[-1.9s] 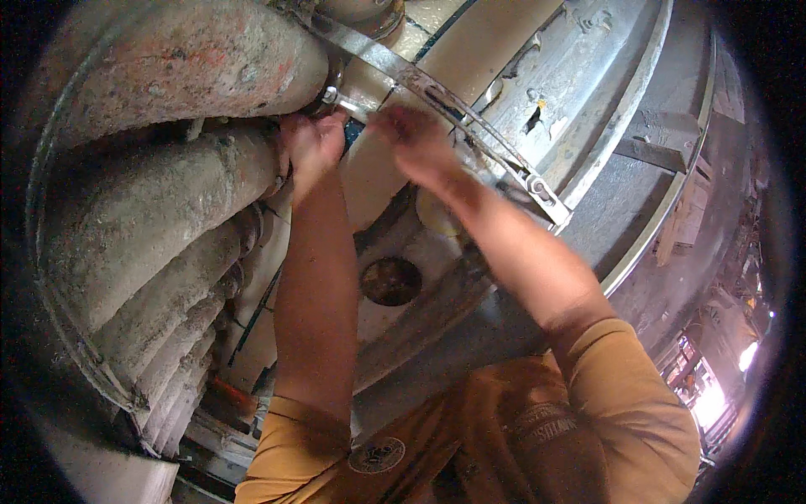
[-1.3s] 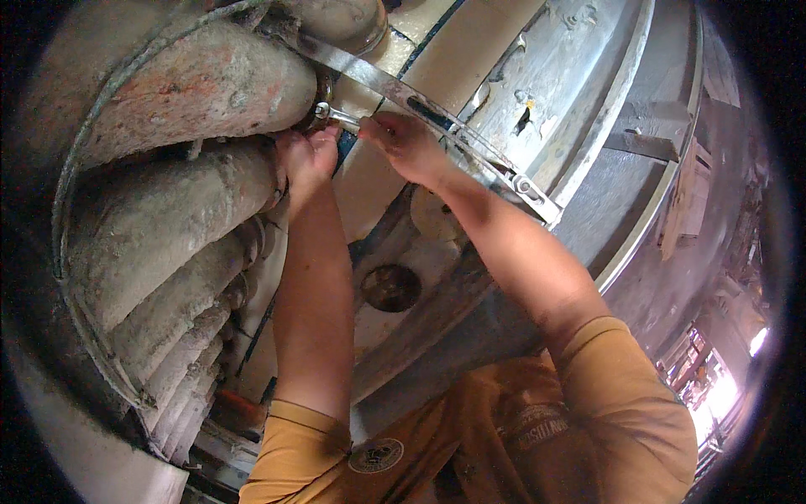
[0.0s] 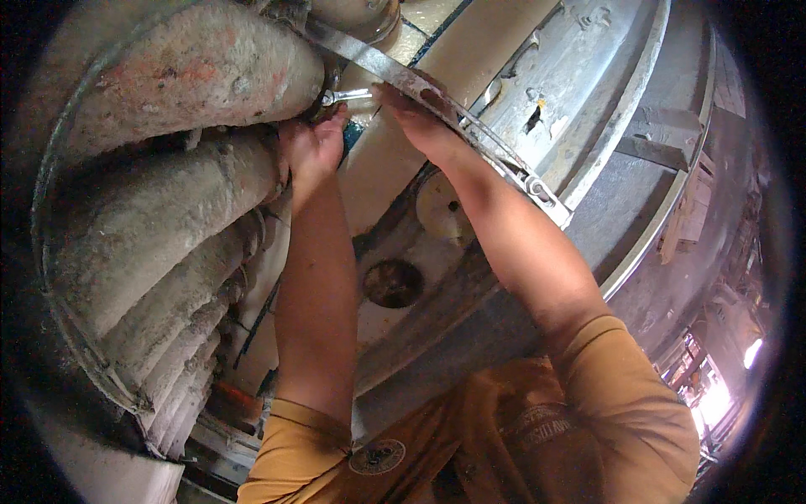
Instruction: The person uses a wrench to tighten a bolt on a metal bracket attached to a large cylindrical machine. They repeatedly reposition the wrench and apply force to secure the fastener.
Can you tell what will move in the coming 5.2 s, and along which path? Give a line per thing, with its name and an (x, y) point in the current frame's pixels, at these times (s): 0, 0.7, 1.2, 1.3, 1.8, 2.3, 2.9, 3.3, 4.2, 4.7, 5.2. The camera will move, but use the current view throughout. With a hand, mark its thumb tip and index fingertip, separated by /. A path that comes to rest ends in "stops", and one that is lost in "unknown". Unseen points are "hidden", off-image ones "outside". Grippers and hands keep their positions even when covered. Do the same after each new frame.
silver open-end wrench: (356, 93) (349, 118) (349, 114) (349, 123) (351, 120) (355, 116) (354, 92) (355, 102) (355, 124) (356, 99) (353, 87)
right hand: (385, 84)/(383, 92) (364, 138)/(366, 142) (368, 124)/(379, 126) (351, 150)/(361, 147) (359, 142)/(370, 154) (373, 133)/(377, 144) (378, 85)/(382, 90) (370, 105)/(382, 113) (366, 147)/(370, 151) (368, 97)/(384, 100) (367, 85)/(373, 79)

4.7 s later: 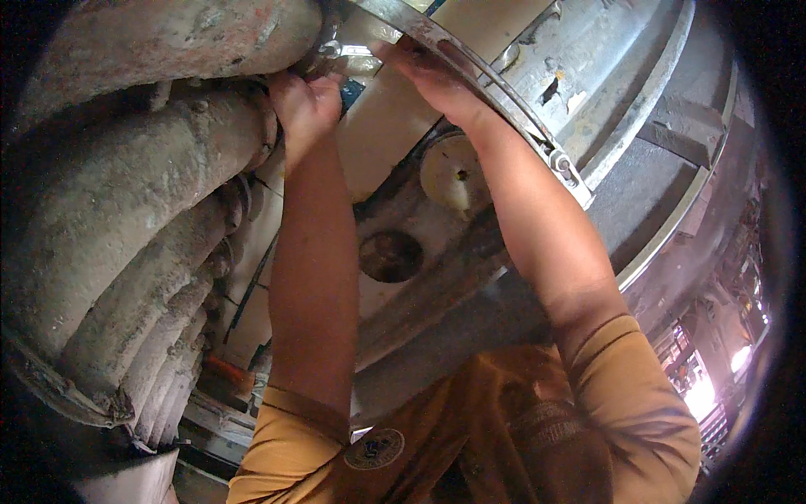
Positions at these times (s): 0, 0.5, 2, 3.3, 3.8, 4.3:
silver open-end wrench: (359, 50) (356, 37) (356, 55) (692, 111) (683, 98) (682, 97)
left hand: (270, 54)/(291, 32) (268, 57)/(290, 34) (261, 63)/(283, 40) (290, 64)/(300, 48) (291, 54)/(318, 38) (301, 34)/(337, 20)
right hand: (373, 48)/(391, 54) (373, 35)/(379, 30) (369, 55)/(387, 57) (701, 126)/(699, 122) (697, 114)/(696, 118) (699, 118)/(698, 115)

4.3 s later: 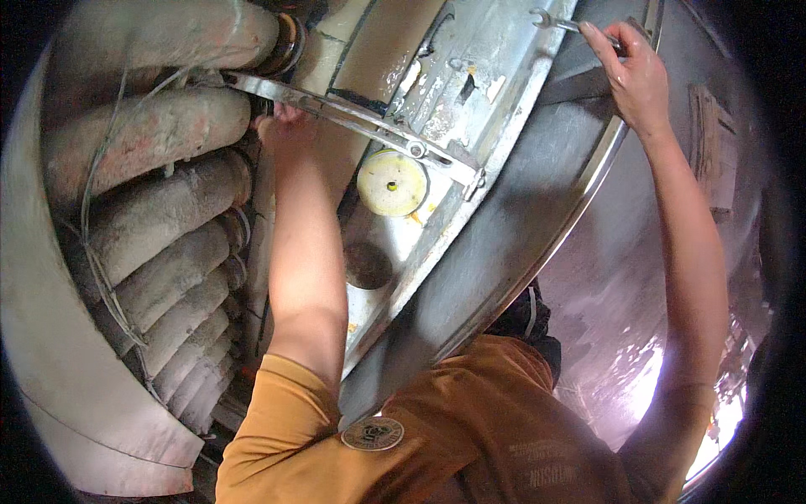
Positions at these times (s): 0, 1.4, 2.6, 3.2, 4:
silver open-end wrench: (570, 26) (290, 117) (288, 125) (286, 125) (290, 118)
left hand: (259, 104)/(278, 89) (272, 122)/(265, 108) (267, 128)/(279, 116) (264, 122)/(279, 112) (262, 127)/(286, 125)
right hand: (596, 37)/(606, 36) (301, 118)/(315, 113) (298, 133)/(313, 136) (296, 146)/(302, 149) (299, 128)/(315, 121)

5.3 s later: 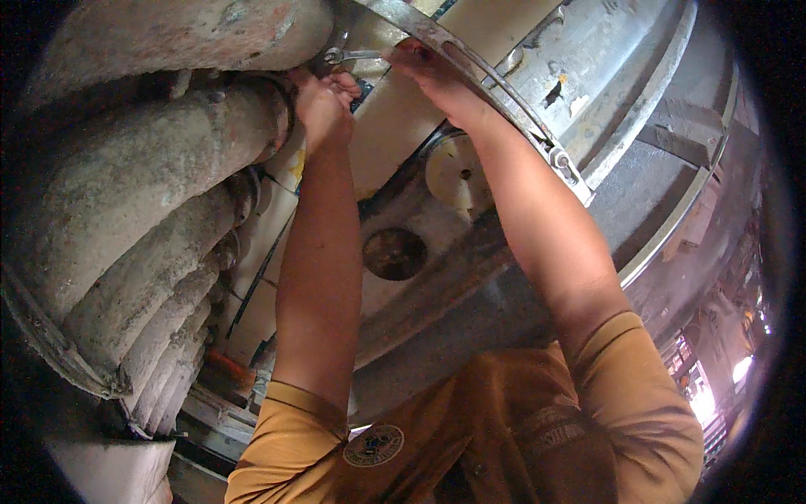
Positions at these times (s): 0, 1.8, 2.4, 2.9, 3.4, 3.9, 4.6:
silver open-end wrench: (363, 54) (367, 60) (359, 60) (357, 71) (363, 83) (701, 126) (681, 105)
left hand: (304, 68)/(330, 64) (293, 58)/(312, 48) (283, 57)/(306, 41) (287, 59)/(299, 51) (293, 58)/(309, 45) (306, 46)/(323, 32) (293, 52)/(314, 30)
right hand: (388, 57)/(393, 63) (386, 60)/(395, 74) (378, 58)/(393, 69) (379, 85)/(386, 88) (388, 115)/(394, 121) (699, 152)/(696, 141) (695, 128)/(689, 140)

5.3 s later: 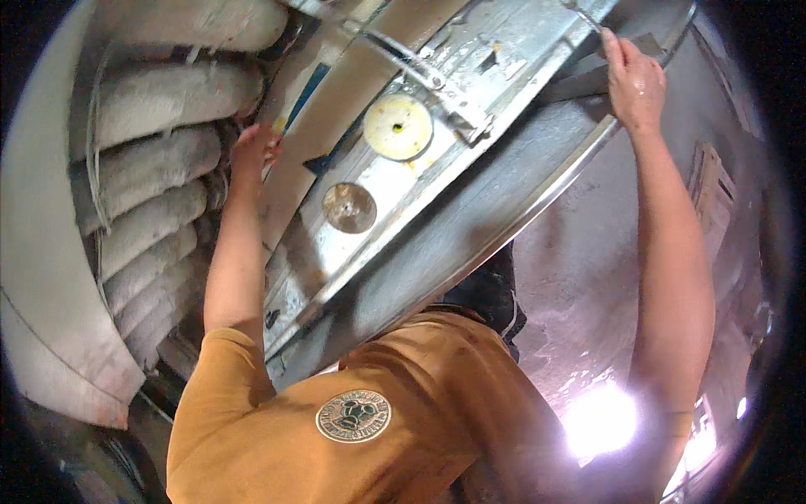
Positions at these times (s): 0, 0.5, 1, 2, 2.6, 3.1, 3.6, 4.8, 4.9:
silver open-end wrench: (592, 23) (597, 17) (608, 21) (601, 22) (601, 23) (596, 22) (600, 22) (594, 27) (592, 26)
small metal bolt: hidden hidden (272, 209) (272, 210) (271, 210) (292, 216) (325, 225) stops
left hand: (266, 126)/(272, 132) (269, 240)/(266, 239) (274, 219)/(265, 216) (273, 218)/(270, 220) (273, 218)/(270, 220) (274, 228)/(276, 226) (318, 226)/(323, 218) stops

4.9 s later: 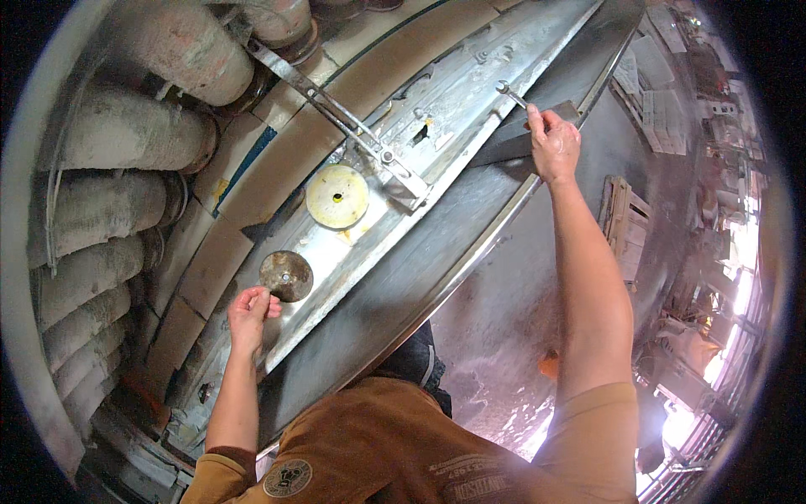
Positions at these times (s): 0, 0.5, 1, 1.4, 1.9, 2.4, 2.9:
small metal bolt: (271, 291) (271, 288) (261, 308) hidden hidden hidden hidden
left hand: (265, 291)/(268, 290) (263, 292)/(268, 285) (260, 308)/(261, 305) (251, 320)/(251, 321) (250, 330)/(252, 333) (217, 303)/(218, 305) (242, 315)/(242, 314)

